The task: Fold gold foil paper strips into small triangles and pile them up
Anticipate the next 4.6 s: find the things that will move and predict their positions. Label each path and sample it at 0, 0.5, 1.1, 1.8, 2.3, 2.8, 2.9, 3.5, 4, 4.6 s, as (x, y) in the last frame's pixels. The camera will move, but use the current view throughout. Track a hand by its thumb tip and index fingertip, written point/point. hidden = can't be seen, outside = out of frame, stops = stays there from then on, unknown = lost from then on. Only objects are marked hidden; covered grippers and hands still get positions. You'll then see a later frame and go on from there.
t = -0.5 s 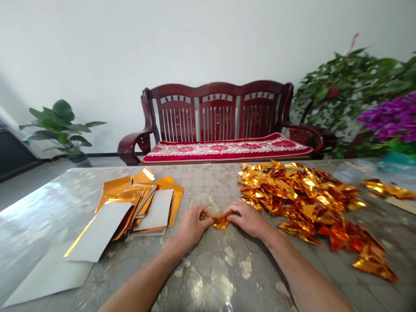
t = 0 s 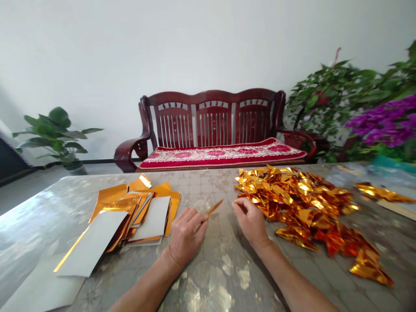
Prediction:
folded gold foil piece: (214, 209) (218, 214) (212, 227) (212, 228) (208, 218) (206, 212) (207, 213) (208, 215) (211, 216) (211, 219)
left hand: (205, 218)/(208, 223) (221, 236)/(218, 242) (206, 209)/(207, 216) (210, 219)/(208, 223) (203, 212)/(201, 216) (198, 210)/(195, 213) (200, 211)/(196, 214) (203, 215)/(196, 215) (204, 215)/(197, 212) (201, 219)/(204, 217)
right hand: (231, 203)/(230, 207) (220, 208)/(223, 216) (214, 216)/(213, 224) (213, 218)/(215, 228) (215, 213)/(212, 216) (220, 209)/(219, 211) (221, 209)/(220, 210) (223, 209)/(218, 207) (223, 210)/(222, 214) (223, 218)/(222, 218)

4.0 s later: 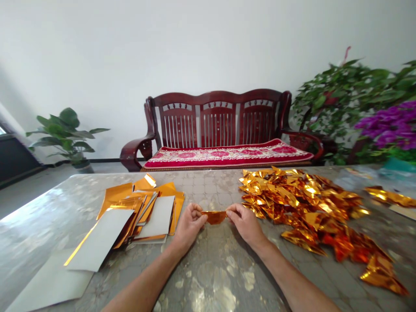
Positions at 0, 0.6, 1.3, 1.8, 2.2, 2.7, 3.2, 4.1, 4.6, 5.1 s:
left hand: (208, 215)/(202, 212) (206, 219)/(208, 217) (207, 220)/(209, 224) (207, 218)/(208, 214) (209, 217)/(209, 214) (215, 209)/(214, 213) (217, 207)/(214, 215) (217, 211)/(217, 213) (216, 209)/(216, 210) (215, 207)/(217, 211)
right hand: (228, 211)/(226, 215) (228, 219)/(226, 219) (223, 218)/(225, 225) (224, 217)/(221, 214) (220, 214)/(217, 213) (223, 208)/(221, 213) (224, 208)/(223, 215) (225, 209)/(225, 216) (227, 207)/(227, 214) (225, 207)/(223, 212)

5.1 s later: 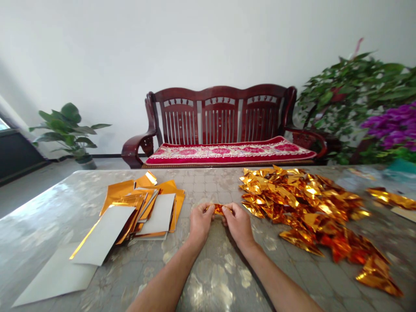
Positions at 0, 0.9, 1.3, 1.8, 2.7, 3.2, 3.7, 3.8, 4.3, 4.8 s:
right hand: (224, 206)/(223, 211) (224, 206)/(224, 212) (226, 205)/(224, 212) (226, 205)/(224, 212) (228, 202)/(223, 206) (225, 205)/(221, 207) (226, 205)/(221, 204) (226, 205)/(221, 204) (225, 206)/(222, 201) (226, 208)/(224, 199)

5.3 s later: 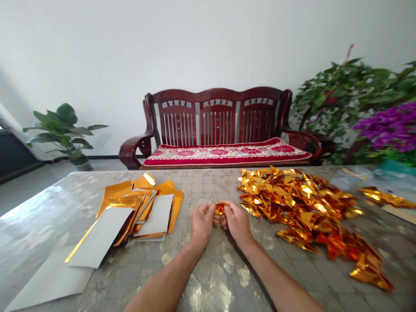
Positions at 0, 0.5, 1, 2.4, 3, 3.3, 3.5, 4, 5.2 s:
folded gold foil piece: (220, 209) (216, 205) (216, 211) (220, 206) (219, 211) (219, 211) (218, 211) (219, 212) (232, 201)
left hand: (218, 204)/(217, 209) (203, 195)/(214, 202) (210, 203)/(212, 201) (212, 209)/(216, 204) (213, 207)/(217, 209) (213, 206)/(216, 208) (214, 205)/(216, 209) (213, 207)/(216, 213) (203, 202)/(203, 198)
right hand: (225, 205)/(219, 203) (230, 200)/(222, 202) (226, 204)/(219, 211) (227, 205)/(223, 202) (224, 206)/(221, 210) (223, 206)/(221, 210) (223, 205)/(220, 210) (222, 206)/(219, 210) (241, 202)/(240, 199)

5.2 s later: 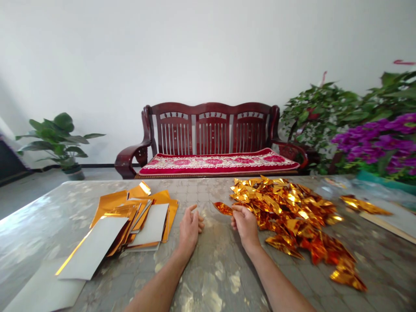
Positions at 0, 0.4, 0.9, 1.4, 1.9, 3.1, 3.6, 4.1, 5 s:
folded gold foil piece: (224, 209) (232, 201) (280, 199) (272, 198) stops
gold foil sheet with grey backing: (94, 247) (94, 247) (94, 247) (94, 247) (94, 247) (102, 241) (105, 238) (174, 236) (199, 251)
left hand: (197, 210)/(197, 207) (202, 214)/(202, 211) (204, 214)/(204, 211) (204, 215)/(205, 211) (196, 223)/(200, 225) (110, 228)/(108, 232) (105, 228)/(102, 238) (172, 227)/(175, 230) (200, 228)/(202, 217)
right hand: (232, 210)/(231, 207) (242, 204)/(240, 198) (288, 197)/(293, 193) (224, 214)/(216, 210) (218, 216)/(211, 215) (218, 216)/(212, 216) (218, 217)/(212, 217) (218, 217)/(212, 215) (270, 196)/(267, 189)

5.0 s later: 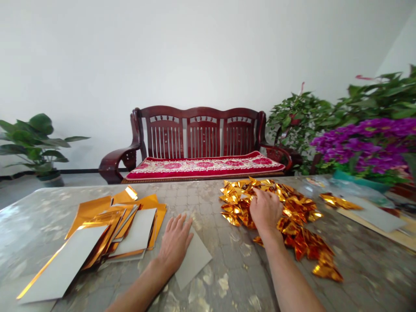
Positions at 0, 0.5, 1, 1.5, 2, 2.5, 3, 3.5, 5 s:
folded gold foil piece: (259, 196) (255, 198) (194, 211) (192, 215) (192, 217) (192, 216) (193, 216) (194, 216) (200, 216)
left hand: (189, 232)/(192, 220) (185, 231)/(192, 221) (197, 213)/(199, 212) (194, 217)/(195, 218) (193, 220)/(195, 222) (195, 219)/(196, 219) (194, 218)/(195, 221) (194, 218)/(193, 222) (190, 224)/(199, 222)
right hand: (257, 196)/(254, 189) (255, 198)/(253, 190) (208, 211)/(204, 205) (204, 211)/(201, 212) (200, 214)/(198, 216) (200, 215)/(198, 216) (200, 217)/(198, 220) (201, 218)/(198, 221) (206, 209)/(204, 210)

